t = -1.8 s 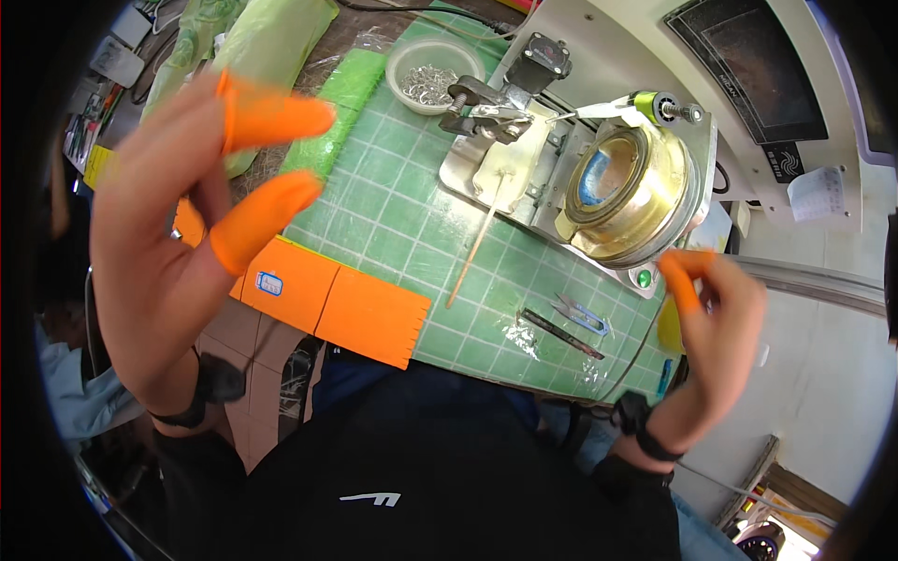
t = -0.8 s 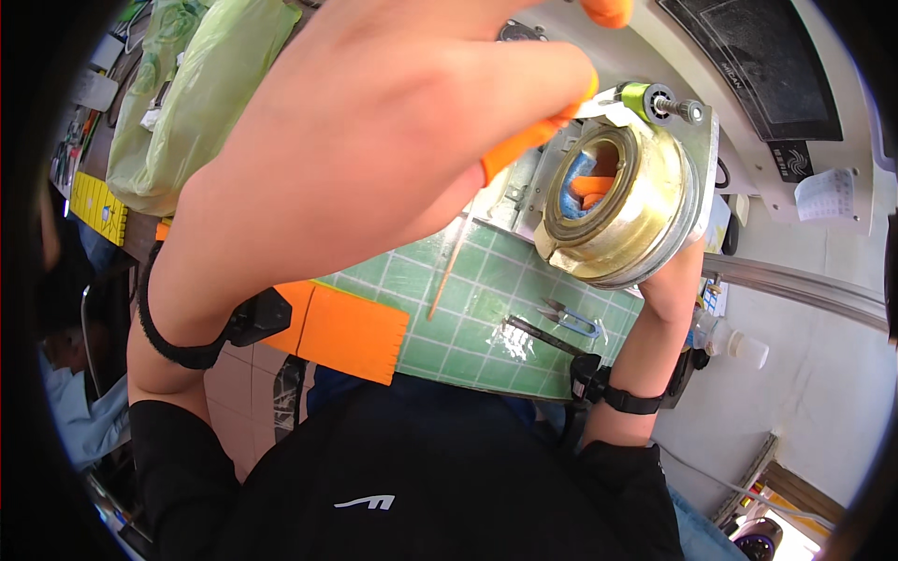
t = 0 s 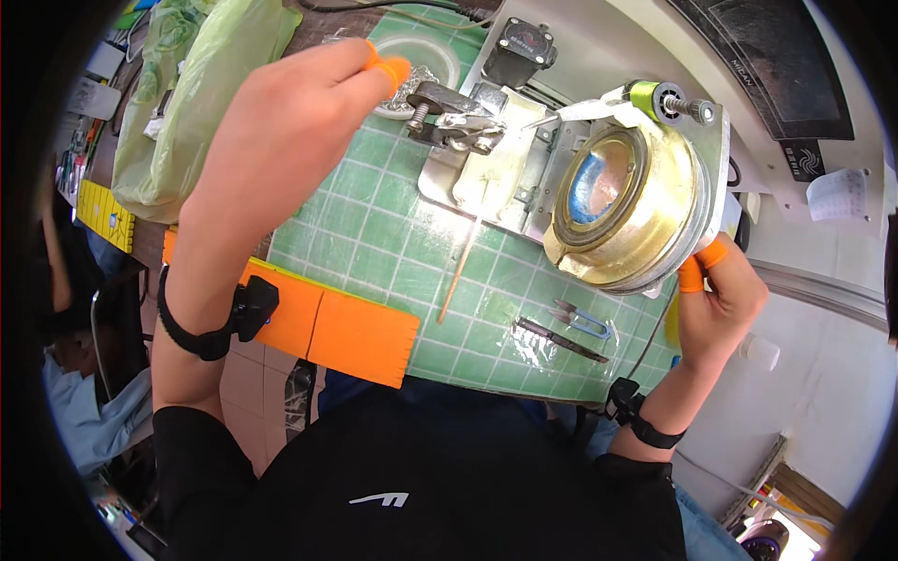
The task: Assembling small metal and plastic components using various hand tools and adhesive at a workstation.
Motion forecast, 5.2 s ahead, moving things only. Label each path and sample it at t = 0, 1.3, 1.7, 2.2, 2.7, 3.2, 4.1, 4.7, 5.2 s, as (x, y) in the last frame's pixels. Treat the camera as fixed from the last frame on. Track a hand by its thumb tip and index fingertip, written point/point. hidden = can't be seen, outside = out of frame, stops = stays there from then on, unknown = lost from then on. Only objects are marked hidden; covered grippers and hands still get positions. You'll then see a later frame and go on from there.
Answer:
left hand: (358, 96)/(396, 67) (319, 98)/(358, 59) (290, 113)/(323, 65) (326, 149)/(383, 90) (392, 86)/(447, 19) outside/(685, 50) (379, 331)/(383, 305) (445, 167)/(462, 129) (439, 312)/(445, 294)
right hand: (675, 244)/(690, 233) (709, 296)/(717, 290) (763, 345)/(772, 324) (395, 263)/(426, 209) (506, 145)/(513, 125) (516, 124)/(511, 111) (503, 150)/(502, 136) (489, 195)/(487, 190) (470, 295)/(459, 267)

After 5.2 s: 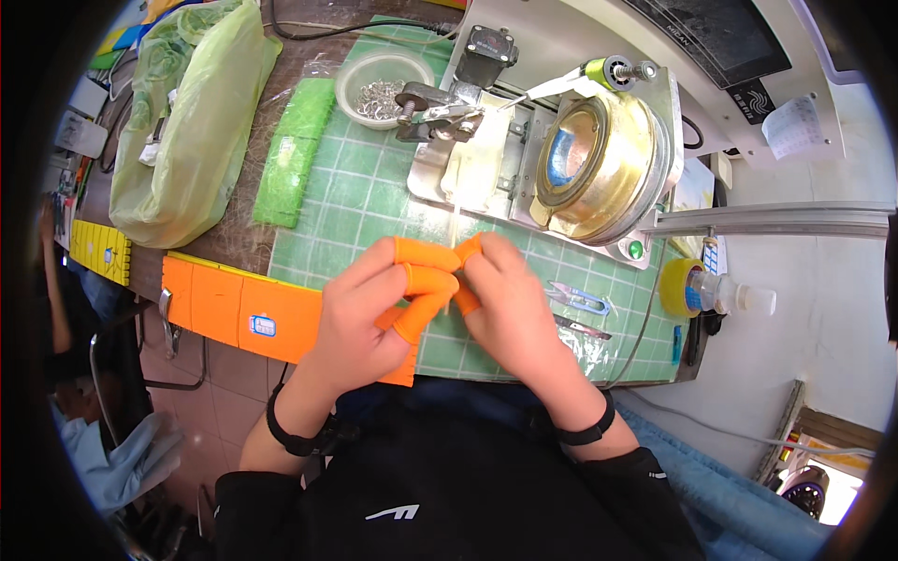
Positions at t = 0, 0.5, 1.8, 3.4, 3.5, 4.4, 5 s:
thin wooden stick: (456, 224) (521, 237) (470, 257) stops
left hand: (441, 299)/(446, 279) (440, 291)/(445, 276) (459, 120)/(473, 104) (304, 74)/(322, 43) (300, 70)/(319, 40) (263, 77)/(280, 49) (381, 87)/(392, 76)
right hand: (468, 287)/(454, 259) (514, 302)/(514, 258) (703, 292)/(697, 261) (683, 468)/(682, 459) (694, 494)/(682, 484) (772, 499)/(774, 473) (770, 390)/(778, 376)

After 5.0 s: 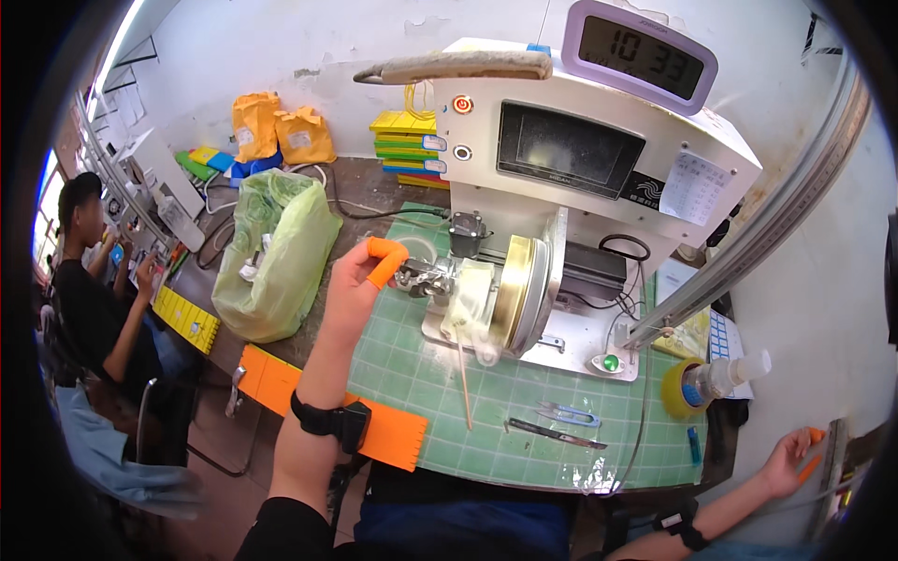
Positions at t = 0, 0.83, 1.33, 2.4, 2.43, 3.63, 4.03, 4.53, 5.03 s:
blue thread snips: (568, 414) (568, 414) (568, 414) (568, 414) (568, 414) (586, 418) (572, 429) (562, 472) (539, 541)
left hand: (396, 261)/(403, 254) (398, 257)/(404, 253) (397, 260)/(404, 251) (397, 263)/(406, 250) (396, 265)/(406, 250) (402, 255)/(410, 245) (396, 276)/(394, 266) (408, 297)/(412, 279) (442, 275)/(437, 269)
right hand: (818, 453)/(825, 435) (827, 458)/(832, 443) (830, 453)/(832, 444) (825, 486)/(802, 484) (821, 487)/(797, 484) (596, 427)/(591, 410) (573, 430)/(576, 419) (588, 516)/(599, 502) (551, 559)/(547, 541)

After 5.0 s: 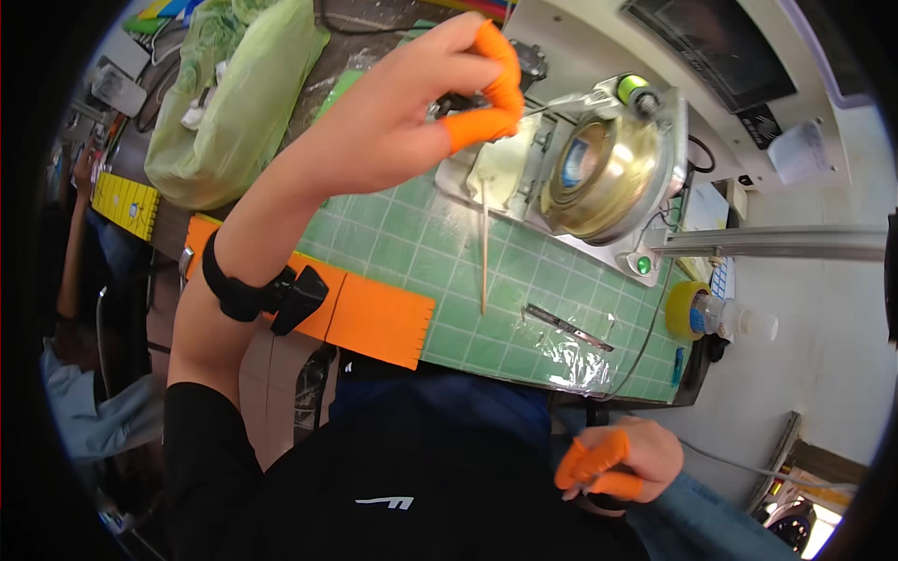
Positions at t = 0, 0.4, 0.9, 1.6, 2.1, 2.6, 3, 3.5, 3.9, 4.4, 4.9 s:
blue thread snips: (581, 484) (504, 320) (510, 183) (508, 182) (557, 340) (569, 323) (576, 307) (569, 312) stops
left hand: (501, 129)/(496, 120) (501, 126)/(500, 120) (490, 129)/(493, 124) (489, 126)/(495, 122) (333, 55)/(342, 48) (317, 110)/(333, 99) (274, 82)/(295, 22) (448, 143)/(464, 119) (441, 135)/(489, 86) (487, 135)/(490, 105) (480, 204)/(478, 180)
right hand: (583, 496)/(582, 479) (531, 288)/(455, 346) (552, 188)/(497, 199) (543, 185)/(496, 185) (583, 333)/(535, 353) (572, 321)/(554, 318) (576, 314)/(578, 292) (502, 167)/(503, 139) (511, 150)/(511, 141) (511, 152)/(511, 141) (495, 208)/(497, 188)

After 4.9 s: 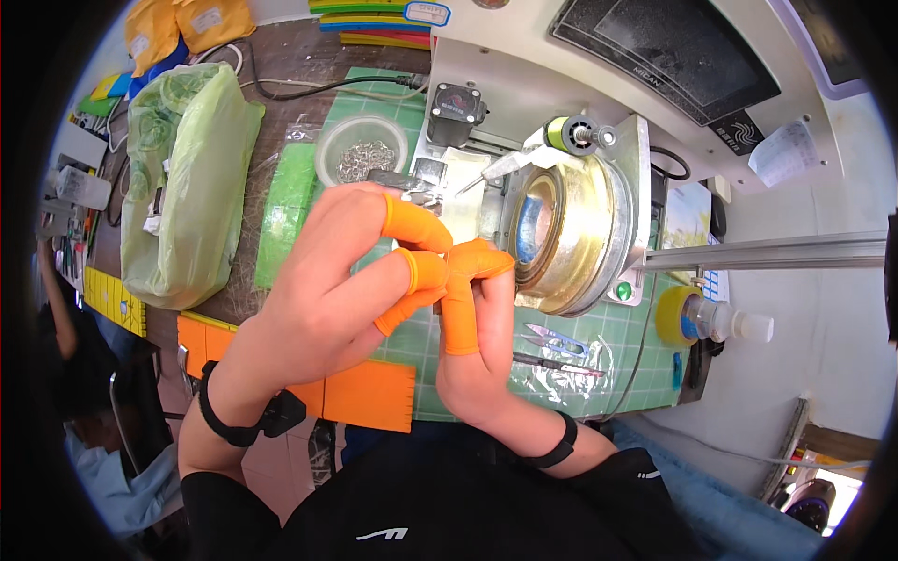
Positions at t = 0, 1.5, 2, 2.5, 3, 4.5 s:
white needle-tip glue bottle: (751, 327) (772, 299) (739, 201) (716, 197) (721, 232) (699, 343)
slim black utility knife: (556, 366) (556, 366) (556, 366) (556, 366) (556, 366) (540, 382)
left hand: (432, 277)/(423, 256) (473, 265)/(471, 243) (458, 265)/(450, 233) (451, 263)/(441, 235) (453, 262)/(443, 242) (428, 251)/(424, 239)
right hand: (450, 274)/(450, 251) (817, 335)/(793, 281) (769, 207)/(695, 121) (728, 210)/(707, 136) (737, 261)/(690, 160) (553, 388)/(558, 377)

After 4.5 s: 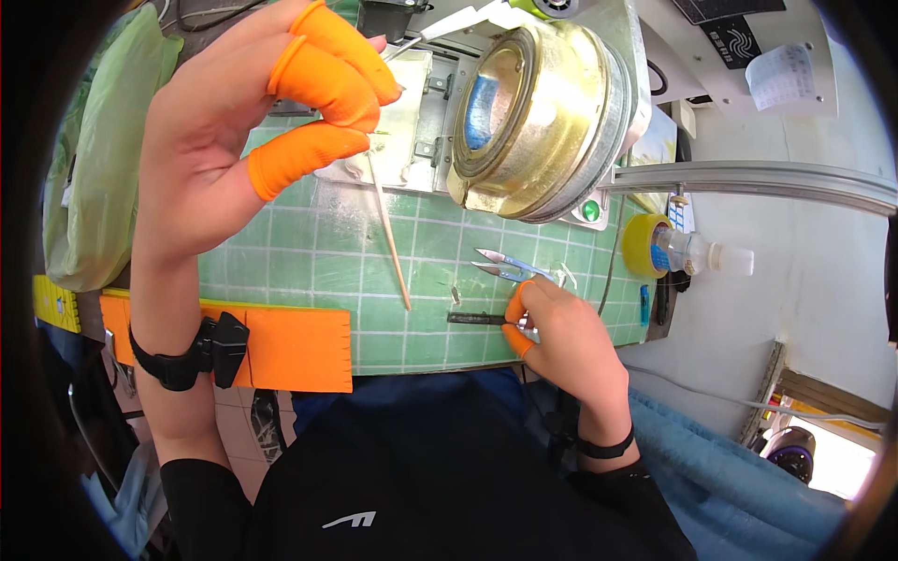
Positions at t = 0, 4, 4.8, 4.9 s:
left hand: (347, 142)/(342, 125) (99, 466)/(97, 463) (347, 442)/(338, 437) (372, 449)/(363, 443)
right hand: (516, 328)/(522, 315) (552, 353)/(562, 336) (506, 417)/(460, 395) (500, 416)/(455, 395)

